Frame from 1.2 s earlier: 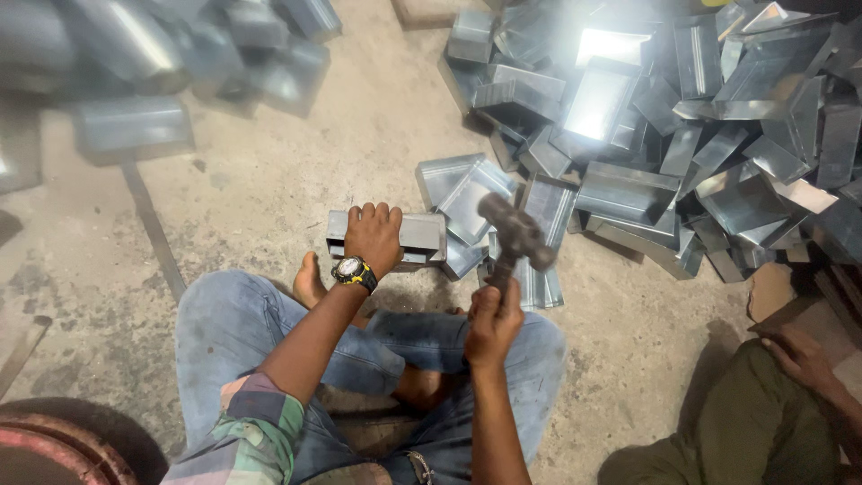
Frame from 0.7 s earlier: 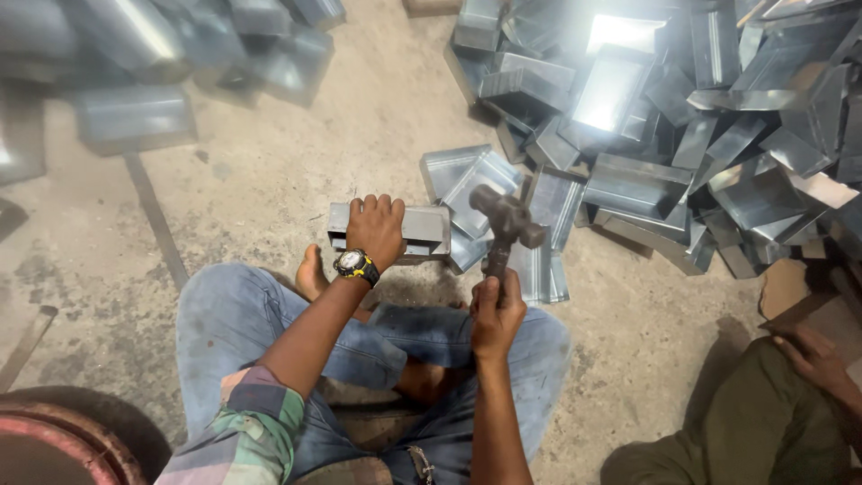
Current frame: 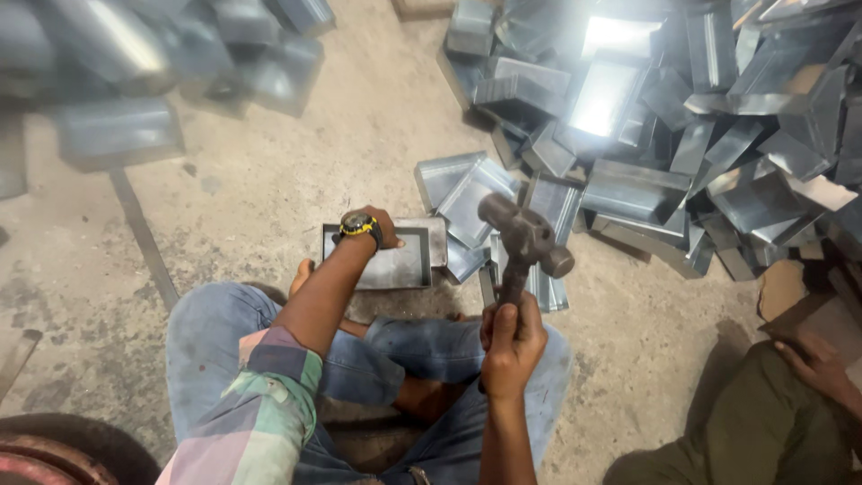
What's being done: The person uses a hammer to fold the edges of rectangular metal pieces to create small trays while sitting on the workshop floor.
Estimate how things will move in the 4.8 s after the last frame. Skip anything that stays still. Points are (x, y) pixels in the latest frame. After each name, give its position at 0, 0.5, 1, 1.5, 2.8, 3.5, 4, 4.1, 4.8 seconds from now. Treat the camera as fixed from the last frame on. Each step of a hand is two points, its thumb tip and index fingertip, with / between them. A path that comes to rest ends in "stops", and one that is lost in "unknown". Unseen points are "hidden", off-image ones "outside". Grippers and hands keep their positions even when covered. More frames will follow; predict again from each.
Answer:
ball-peen hammer: (517, 268) (491, 261) (633, 299) (482, 251) (480, 264) (485, 258) (453, 265) (460, 263) (472, 266)
rectangular sheet-metal tray: (379, 256) (386, 233) (387, 237) (388, 237) (370, 261) (384, 232) stops
left hand: (403, 245)/(379, 229) (395, 216)/(392, 209) (393, 234)/(394, 221) (393, 227)/(394, 218) (398, 241)/(373, 230) (392, 233)/(392, 214) (390, 235)/(393, 222) (387, 231)/(391, 220) (391, 235)/(396, 215)
right hand: (506, 301)/(492, 291) (487, 295)/(479, 290) (573, 326)/(556, 301) (480, 287)/(471, 277) (476, 299)/(476, 283) (483, 290)/(484, 280) (456, 288)/(454, 281) (466, 296)/(467, 284) (474, 295)/(471, 293)

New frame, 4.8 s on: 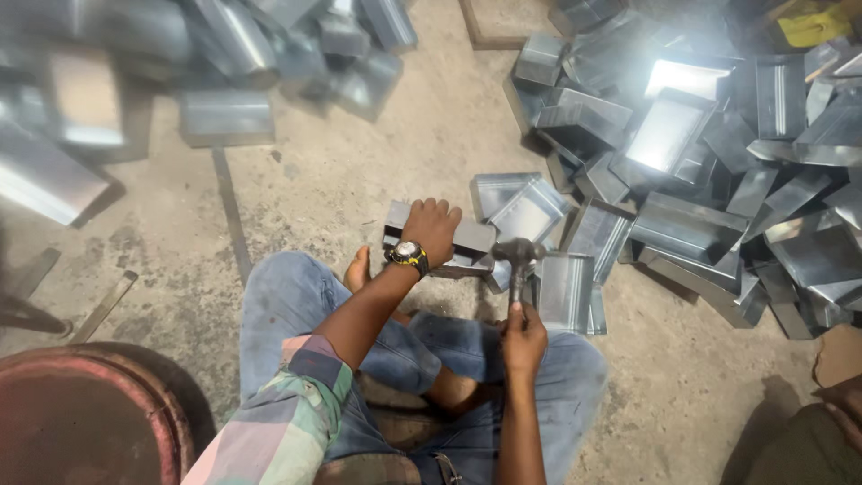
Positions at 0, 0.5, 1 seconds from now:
ball-peen hammer: (517, 279) (532, 284) (455, 240)
rectangular sheet-metal tray: (439, 236) (437, 236) (483, 235)
left hand: (445, 237)/(452, 220) (386, 228)/(367, 194) (429, 240)/(424, 223)
right hand: (515, 307)/(512, 306) (519, 310)/(521, 307) (452, 269)/(464, 253)

